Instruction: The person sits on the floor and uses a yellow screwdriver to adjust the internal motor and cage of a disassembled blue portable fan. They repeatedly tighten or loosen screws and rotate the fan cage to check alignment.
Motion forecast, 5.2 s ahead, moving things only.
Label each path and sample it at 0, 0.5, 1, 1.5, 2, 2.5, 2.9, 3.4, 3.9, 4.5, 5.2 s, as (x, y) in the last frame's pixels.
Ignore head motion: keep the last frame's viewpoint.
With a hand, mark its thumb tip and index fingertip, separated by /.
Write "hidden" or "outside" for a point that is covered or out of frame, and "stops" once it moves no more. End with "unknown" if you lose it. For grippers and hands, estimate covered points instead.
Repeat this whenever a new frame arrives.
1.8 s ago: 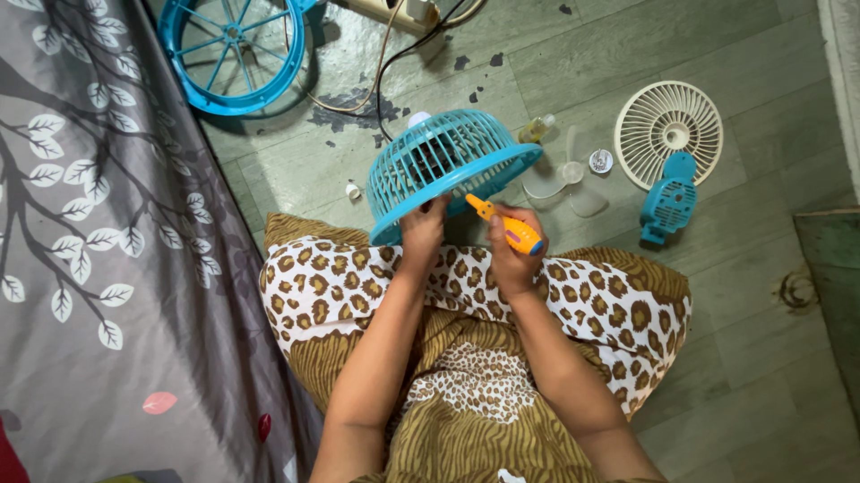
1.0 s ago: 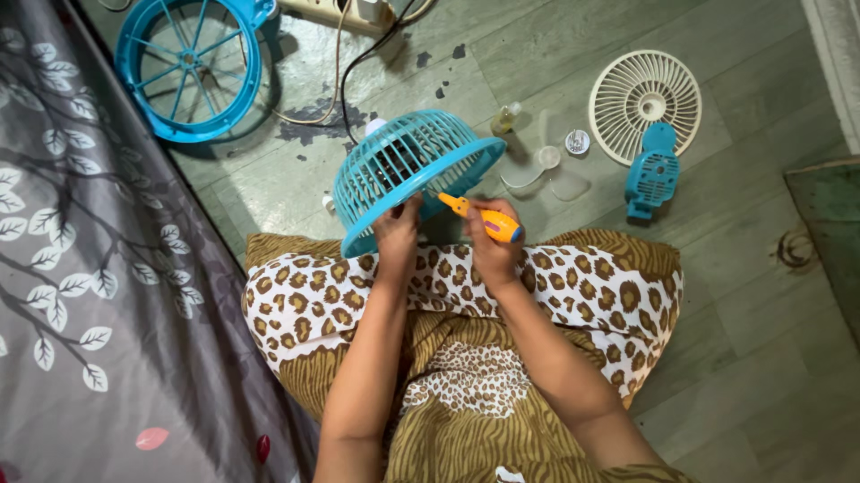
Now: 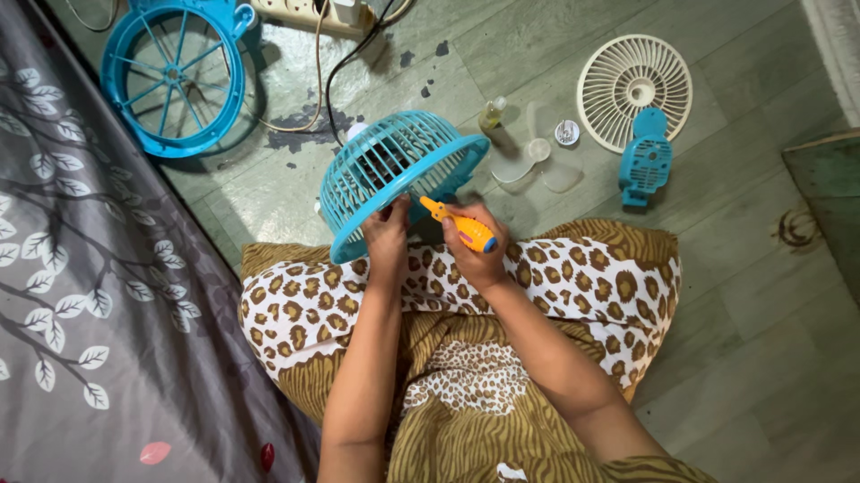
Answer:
blue fan cage with motor: (400, 180) (399, 179) (401, 178) (405, 176) (410, 172) (409, 167) (410, 166) (405, 170) (407, 171) (405, 165) (417, 155)
yellow screwdriver: (457, 224) (453, 224) (444, 234) (414, 222) (416, 200) (479, 163) (479, 158) (492, 161) (496, 214) (486, 218) (486, 218)
small bottle of yellow oil: (492, 114) (492, 114) (492, 114) (492, 114) (492, 114) (492, 114) (492, 114) (492, 114) (492, 114) (495, 104) (460, 212)
left hand: (404, 195)/(406, 203) (402, 195)/(405, 201) (406, 196)/(406, 199) (405, 197)/(406, 189) (407, 194)/(414, 192) (411, 185)/(417, 192) (413, 184)/(417, 188) (411, 186)/(411, 193) (405, 189)/(409, 186) (396, 189)/(401, 192) (394, 181)/(406, 177)
right hand: (446, 219)/(451, 210) (442, 219)/(447, 210) (430, 233)/(435, 218) (408, 223)/(412, 201) (408, 203)/(420, 185) (484, 152)/(479, 155) (479, 148)/(478, 153) (495, 151)/(492, 152) (490, 218)/(491, 204) (482, 119)/(517, 83) (470, 221)/(475, 188)

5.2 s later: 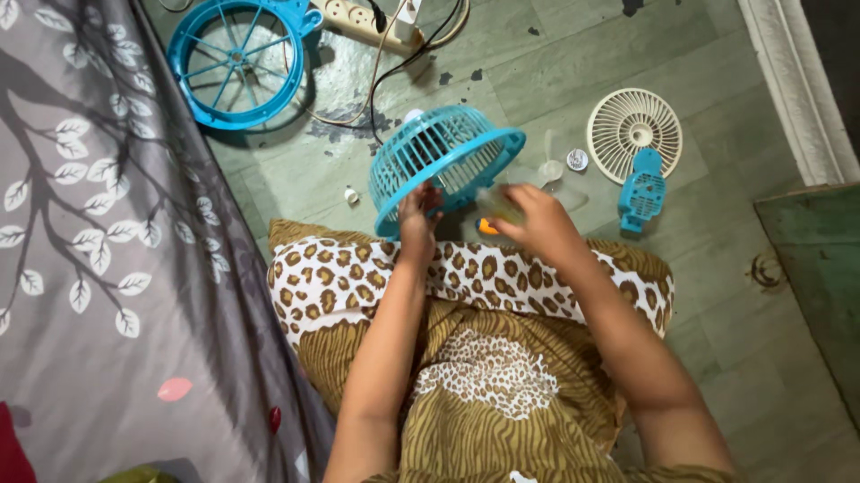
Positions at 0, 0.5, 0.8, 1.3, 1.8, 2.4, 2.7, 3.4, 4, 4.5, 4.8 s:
small bottle of yellow oil: (497, 204) (464, 177) (462, 177) (459, 178) (461, 176) (461, 177) (461, 177) (463, 176) (565, 150) (531, 145) (528, 142)
left hand: (416, 188)/(427, 186) (423, 184)/(435, 181) (421, 184)/(437, 179) (450, 184)/(452, 184) (455, 184)/(458, 184) (456, 185)/(459, 185) (454, 186)/(458, 186) (452, 188)/(456, 186) (447, 198)/(434, 196) (479, 221)/(468, 201) (445, 226)/(437, 228)
right hand: (494, 222)/(502, 193) (474, 188)/(475, 159) (473, 188)/(478, 163) (471, 188)/(479, 169) (471, 188)/(478, 165) (470, 190)/(481, 169) (467, 192)/(479, 171) (469, 192)/(480, 170) (552, 155)/(574, 136) (516, 151)/(537, 133) (546, 147)/(557, 144)

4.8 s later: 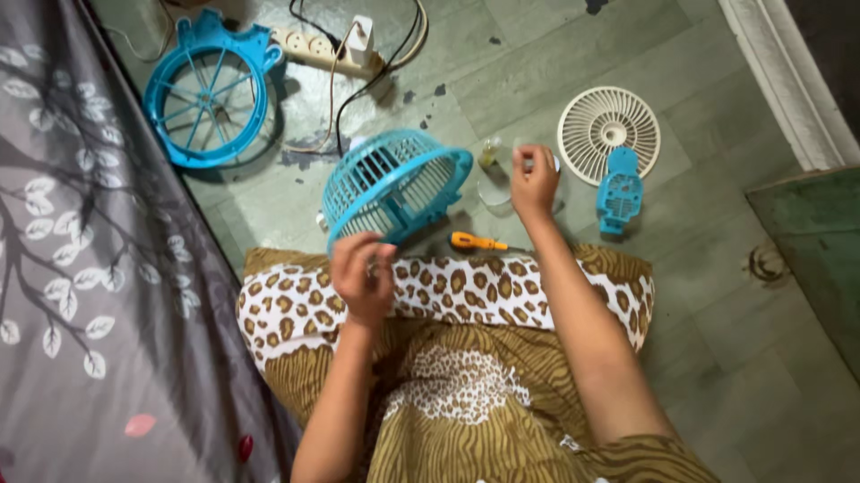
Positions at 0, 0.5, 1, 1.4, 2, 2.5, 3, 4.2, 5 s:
blue fan cage with motor: (395, 190) (398, 197) (390, 184) (396, 174) stops
yellow screwdriver: (478, 243) (477, 249) (510, 233) (456, 202) (442, 187) (451, 178) (454, 187) (400, 219) (399, 216)
left hand: (389, 244)/(381, 247) (344, 217)/(305, 179) (332, 197)/(295, 160) (337, 190)/(325, 171) stops
right hand: (509, 156)/(520, 152) (470, 250)/(472, 237) (496, 230)/(513, 220) (455, 199)/(460, 187) (441, 182)/(446, 170) (454, 170)/(459, 161) (459, 176)/(462, 170) (394, 228)/(391, 204) (391, 226)/(392, 202)

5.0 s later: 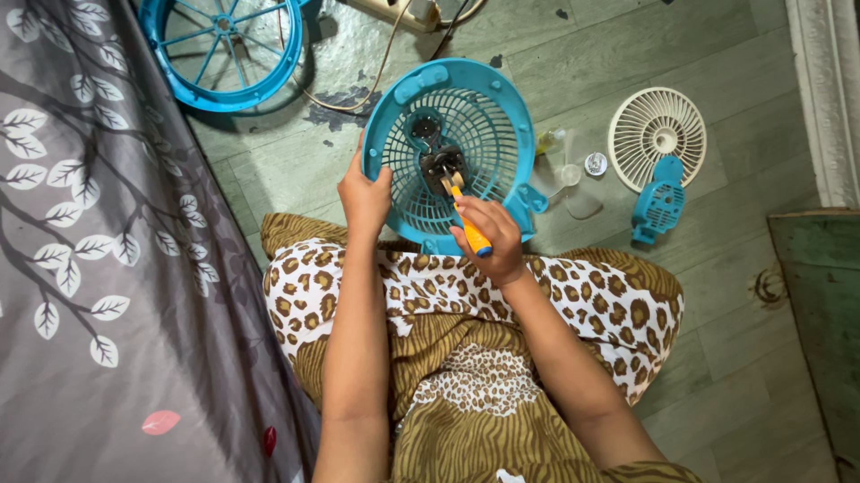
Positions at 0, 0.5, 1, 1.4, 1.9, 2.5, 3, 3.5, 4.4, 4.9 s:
yellow screwdriver: (470, 224) (472, 224) (472, 223) (464, 221) (434, 225) (442, 232) (462, 230) stops
right hand: (452, 228)/(463, 207) (452, 228)/(463, 203) (453, 226)/(464, 203) (446, 227)/(458, 205) (417, 233)/(423, 209) (421, 240)/(429, 218) (441, 236)/(452, 219) (444, 234)/(456, 216) stops

